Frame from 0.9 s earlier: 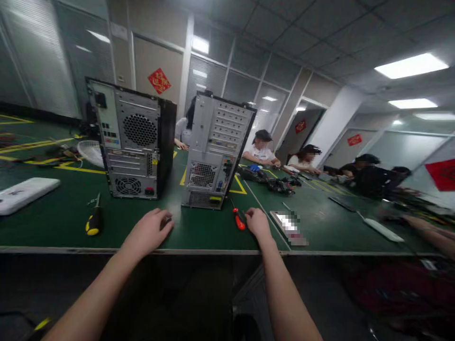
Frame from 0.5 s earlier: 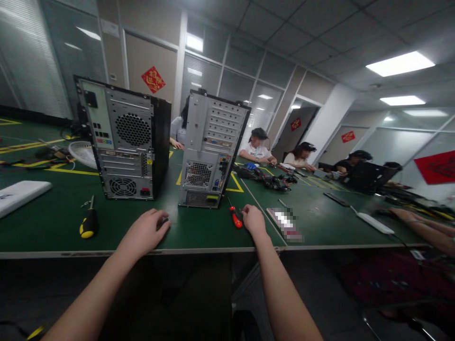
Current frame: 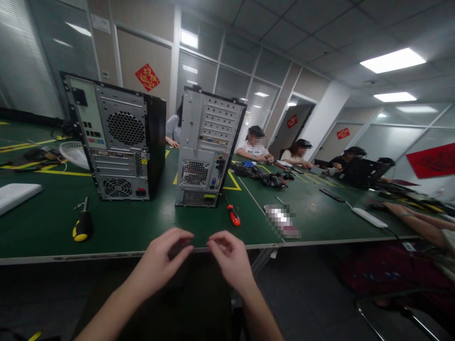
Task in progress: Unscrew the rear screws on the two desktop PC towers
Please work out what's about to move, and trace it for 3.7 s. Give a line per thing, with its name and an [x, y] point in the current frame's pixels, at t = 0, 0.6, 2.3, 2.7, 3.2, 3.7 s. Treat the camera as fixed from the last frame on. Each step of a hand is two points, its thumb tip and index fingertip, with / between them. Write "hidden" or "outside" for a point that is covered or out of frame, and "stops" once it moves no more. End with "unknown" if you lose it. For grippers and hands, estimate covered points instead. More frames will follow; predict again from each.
red and black screwdriver: [232, 212] [232, 212] [217, 280] [215, 271] [202, 252] [195, 248]
small metal screw: hidden [200, 258] [174, 241] [174, 235] [183, 209] [183, 206]
left hand: [191, 247]/[193, 240] [195, 262]/[200, 264] [172, 240]/[172, 236] [172, 235]/[175, 234] [183, 210]/[185, 206] [183, 207]/[185, 202]
right hand: [210, 241]/[210, 241] [203, 255]/[205, 255] [224, 289]/[216, 272] [220, 279]/[214, 263] [203, 264]/[200, 246] [193, 258]/[189, 243]

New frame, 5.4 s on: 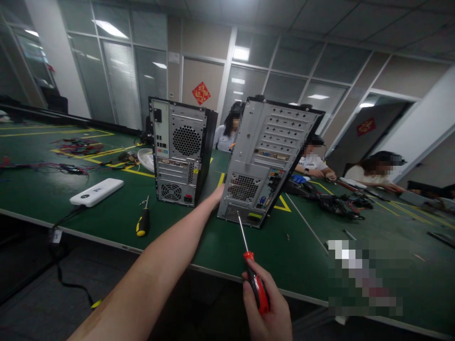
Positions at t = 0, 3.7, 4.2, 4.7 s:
red and black screwdriver: [252, 267] [242, 252] [231, 248] [230, 246]
right hand: [247, 282]/[245, 260] [235, 255]/[236, 260] [225, 244]/[227, 256] [225, 242]/[227, 253]

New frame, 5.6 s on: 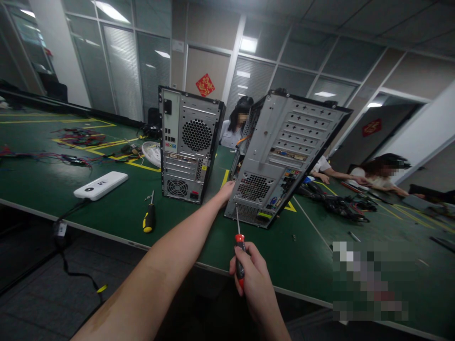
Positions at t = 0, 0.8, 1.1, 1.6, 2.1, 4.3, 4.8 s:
right hand: [234, 242]/[235, 252] [234, 242]/[234, 251] [233, 242]/[234, 250] [233, 242]/[234, 251] [233, 243]/[235, 251] [237, 244]/[246, 243] [231, 253]/[241, 240]

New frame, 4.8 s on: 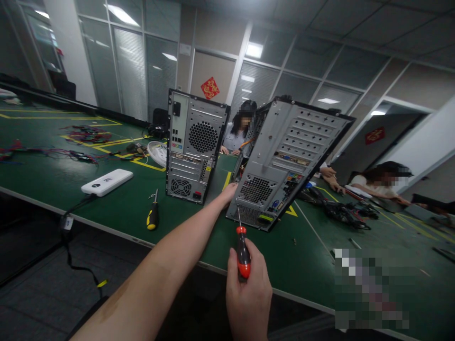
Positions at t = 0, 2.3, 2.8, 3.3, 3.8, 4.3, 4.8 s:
right hand: [233, 253]/[243, 240] [236, 262]/[238, 243] [238, 258]/[250, 252] [245, 264]/[243, 244] [239, 265]/[236, 250] [243, 266]/[242, 249] [240, 263]/[248, 245]

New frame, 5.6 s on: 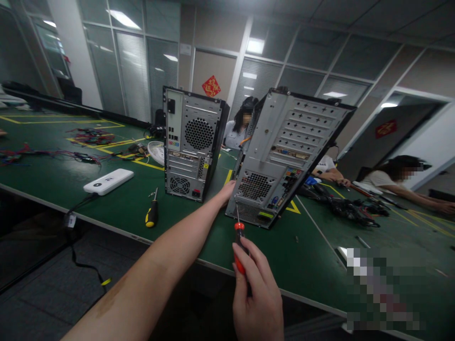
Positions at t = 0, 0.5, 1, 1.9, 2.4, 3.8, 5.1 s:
right hand: [244, 268]/[233, 246] [237, 266]/[231, 251] [238, 268]/[229, 250] [233, 263]/[231, 248] [235, 265]/[232, 246] [241, 268]/[231, 245] [241, 266]/[238, 245]

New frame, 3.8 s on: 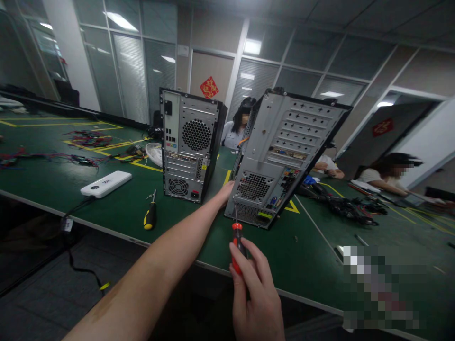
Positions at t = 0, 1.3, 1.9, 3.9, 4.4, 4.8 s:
right hand: [240, 269]/[230, 247] [240, 268]/[236, 247] [235, 267]/[231, 251] [242, 269]/[236, 248] [240, 271]/[230, 249] [237, 267]/[241, 249]

